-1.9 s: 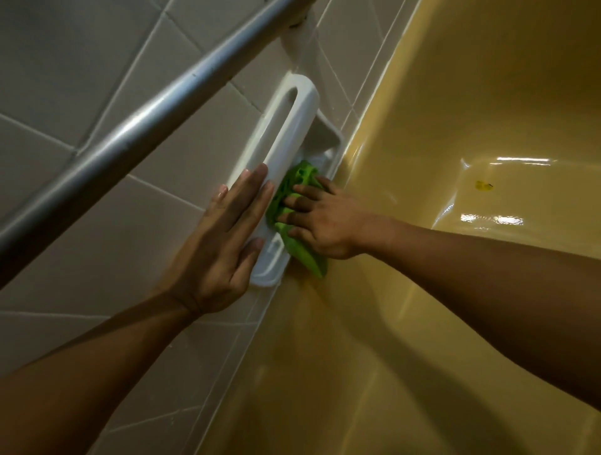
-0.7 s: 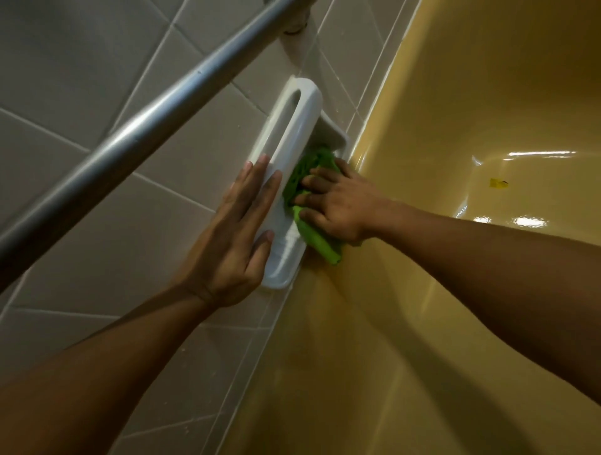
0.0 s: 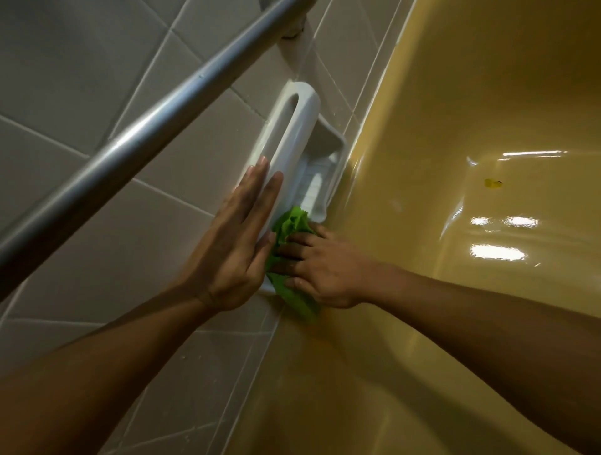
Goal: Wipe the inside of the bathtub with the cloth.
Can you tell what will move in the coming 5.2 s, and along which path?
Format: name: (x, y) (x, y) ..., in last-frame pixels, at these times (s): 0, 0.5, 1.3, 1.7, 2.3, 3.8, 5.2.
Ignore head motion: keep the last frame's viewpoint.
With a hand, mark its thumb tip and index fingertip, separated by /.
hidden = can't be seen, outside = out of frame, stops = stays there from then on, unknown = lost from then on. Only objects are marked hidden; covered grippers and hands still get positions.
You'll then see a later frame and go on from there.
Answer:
green cleaning cloth: (291, 258) (312, 203) (373, 164) (330, 152) (310, 253) (344, 177) (286, 288)
left hand: (271, 230)/(272, 174) (274, 230)/(272, 174) (272, 236)/(272, 175) (270, 239)/(275, 177) (271, 243)/(274, 178) (275, 248)/(282, 188) (265, 250)/(276, 188)
right hand: (288, 278)/(274, 263) (299, 229)/(294, 207) (393, 135)/(387, 122) (337, 129)/(327, 121) (322, 232)/(327, 211) (347, 152)/(345, 129) (297, 258)/(308, 241)

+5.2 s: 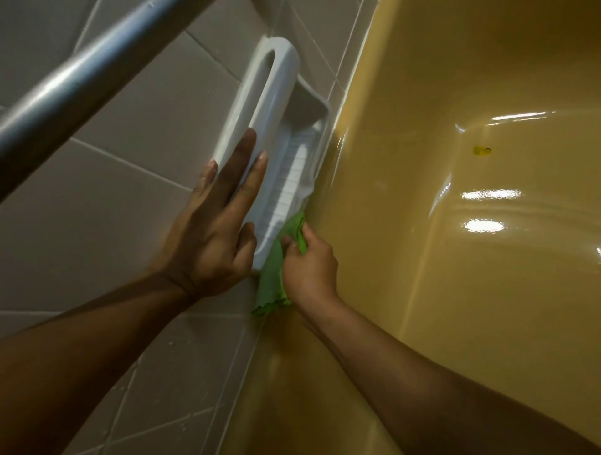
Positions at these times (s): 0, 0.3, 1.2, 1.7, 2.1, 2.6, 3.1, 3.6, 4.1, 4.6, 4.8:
green cleaning cloth: (276, 265) (318, 229) (257, 105) (207, 189) (250, 157) (239, 233) (245, 234) (235, 196) (233, 214) (218, 211) (217, 213)
left hand: (250, 223)/(257, 153) (248, 224)/(253, 154) (210, 277)/(180, 237) (184, 260)/(172, 232) (187, 258)/(173, 235) (159, 268)/(180, 260) (200, 248)/(193, 250) (219, 214)/(200, 216) (185, 251)/(180, 240) (223, 227)/(185, 217) (232, 213)/(180, 202)
right hand: (286, 233)/(297, 216) (312, 198)/(324, 169) (233, 128)/(225, 125) (218, 222)/(192, 225) (227, 174)/(209, 173) (211, 222)/(176, 230) (225, 197)/(185, 218) (258, 169)/(201, 183) (239, 151)/(208, 169) (257, 147)/(211, 163) (253, 131)/(215, 138)

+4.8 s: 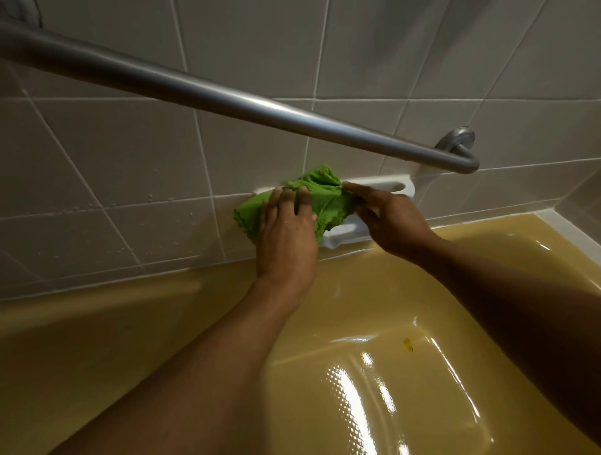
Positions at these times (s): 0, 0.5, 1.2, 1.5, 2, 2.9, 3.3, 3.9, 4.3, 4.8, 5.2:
green cleaning cloth: (300, 205) (358, 199) (305, 207) (296, 207) (294, 203) (285, 205) (272, 209) (276, 235) (277, 234) (279, 239) (277, 242)
left hand: (307, 215)/(298, 181) (357, 200)/(362, 175) (330, 211)/(320, 189) (299, 214)/(292, 194) (284, 210)/(259, 192) (296, 201)/(255, 189) (267, 209)/(252, 209) (289, 237)/(258, 229) (294, 240)/(262, 228) (288, 236)/(270, 226) (282, 247)/(263, 238)
right hand: (359, 203)/(344, 182) (407, 198)/(394, 182) (390, 197)/(376, 189) (390, 202)/(376, 193) (387, 201)/(376, 192) (383, 207)/(368, 195) stops

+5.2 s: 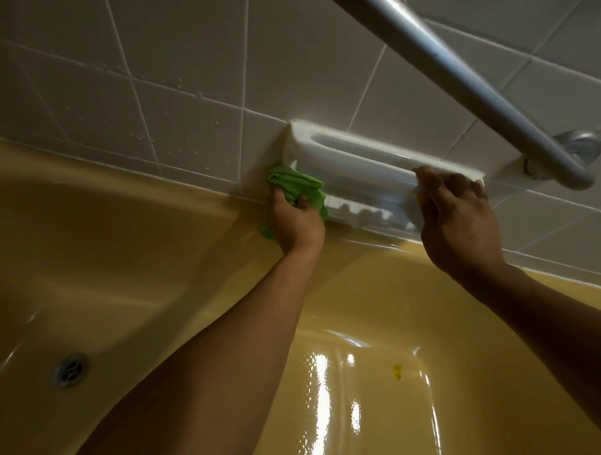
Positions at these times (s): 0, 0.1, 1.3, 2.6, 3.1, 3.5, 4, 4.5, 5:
green cleaning cloth: (297, 194) (297, 189) (351, 220) (253, 286) (277, 285) (286, 285) (237, 284) (252, 269) (249, 289)
left hand: (300, 201)/(285, 184) (299, 195)/(285, 175) (352, 215)/(344, 211) (261, 282)/(244, 260) (237, 289)/(237, 282) (253, 283)/(262, 275) (209, 289)/(227, 273) (240, 293)/(249, 268) (240, 276)/(244, 268)
right hand: (433, 195)/(423, 172) (431, 196)/(423, 173) (430, 198)/(424, 172) (280, 260)/(273, 267) (326, 252)/(313, 249) (322, 292)/(319, 289) (262, 286)/(262, 271) (276, 256)/(272, 238) (272, 301)/(283, 284)

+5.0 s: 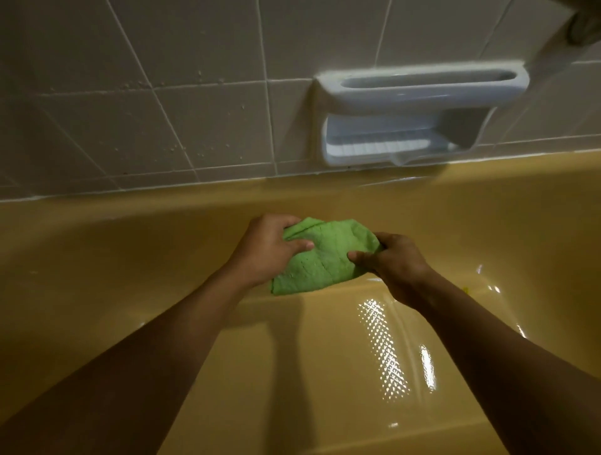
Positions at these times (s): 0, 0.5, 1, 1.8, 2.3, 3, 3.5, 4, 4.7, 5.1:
green cleaning cloth: (324, 254) (317, 192) (317, 188) (304, 194) (288, 197) (221, 201) (292, 193) (278, 195) (232, 201) (178, 206)
left hand: (313, 244)/(314, 236) (298, 176)/(289, 162) (295, 172)/(285, 162) (259, 188)/(260, 181) (139, 219)/(157, 193) (110, 230)/(129, 198) (96, 233)/(115, 197) (97, 232)/(115, 198) (71, 238)/(88, 201) (47, 249)/(58, 209)
right hand: (348, 258)/(351, 240) (350, 177)/(363, 181) (320, 198)/(318, 176) (310, 207)/(306, 176) (268, 205)/(285, 184) (206, 204)/(222, 179) (303, 206)/(308, 183) (254, 208)/(270, 182) (220, 217)/(221, 183) (160, 218)/(161, 183)

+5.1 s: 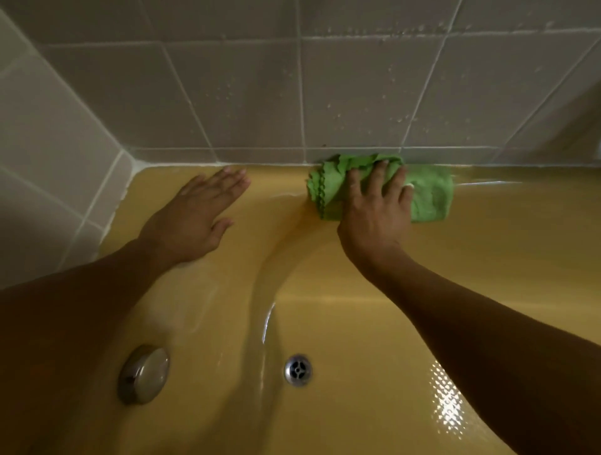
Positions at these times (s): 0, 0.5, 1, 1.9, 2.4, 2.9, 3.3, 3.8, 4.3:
green cleaning cloth: (377, 189) (349, 188) (300, 186) (224, 185) (196, 193) (189, 189) (193, 186) (179, 201) (156, 213)
left hand: (229, 220)/(245, 178) (215, 223)/(232, 185) (205, 228)/(213, 191) (160, 278)/(144, 224) (144, 303)/(129, 257) (146, 311)/(132, 264) (147, 304)/(136, 261) (130, 317)/(126, 279) (124, 333)/(126, 292)
right hand: (354, 200)/(360, 159) (347, 207)/(338, 170) (284, 198)/(282, 172) (218, 203)/(203, 175) (182, 221)/(165, 185) (154, 216)/(164, 184) (180, 203)/(177, 178) (174, 213)/(158, 193) (153, 222)/(139, 210)

